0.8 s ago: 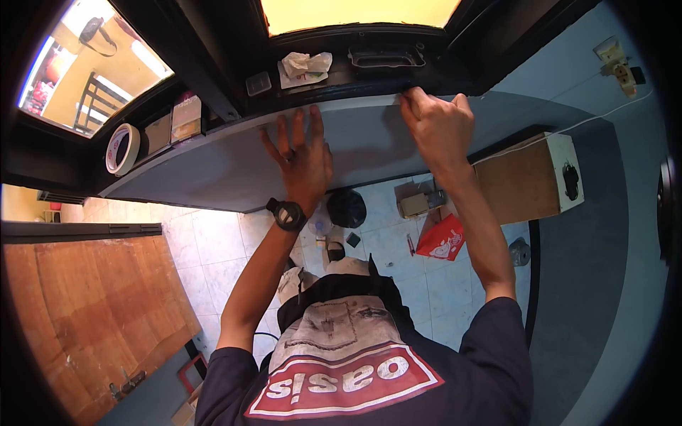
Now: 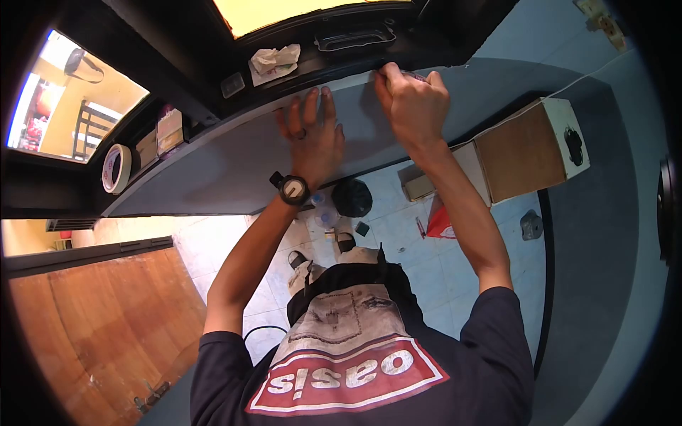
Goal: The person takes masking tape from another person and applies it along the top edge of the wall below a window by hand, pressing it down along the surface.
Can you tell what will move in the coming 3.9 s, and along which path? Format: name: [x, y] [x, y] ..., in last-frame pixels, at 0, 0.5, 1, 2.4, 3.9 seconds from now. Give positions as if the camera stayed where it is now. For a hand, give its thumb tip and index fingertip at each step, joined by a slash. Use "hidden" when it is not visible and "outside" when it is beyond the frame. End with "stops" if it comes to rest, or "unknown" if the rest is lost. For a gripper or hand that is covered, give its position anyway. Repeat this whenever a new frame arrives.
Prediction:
small handheld cutter: [413, 76] [413, 76] [394, 77] [394, 81] hidden
left hand: [338, 130]/[328, 93] [332, 129]/[327, 95] [339, 129]/[331, 93] [301, 140]/[305, 104] [362, 132]/[371, 91]
right hand: [375, 74]/[388, 81] [381, 77]/[392, 82] [378, 73]/[389, 80] [379, 72]/[391, 78] [393, 80]/[399, 73]

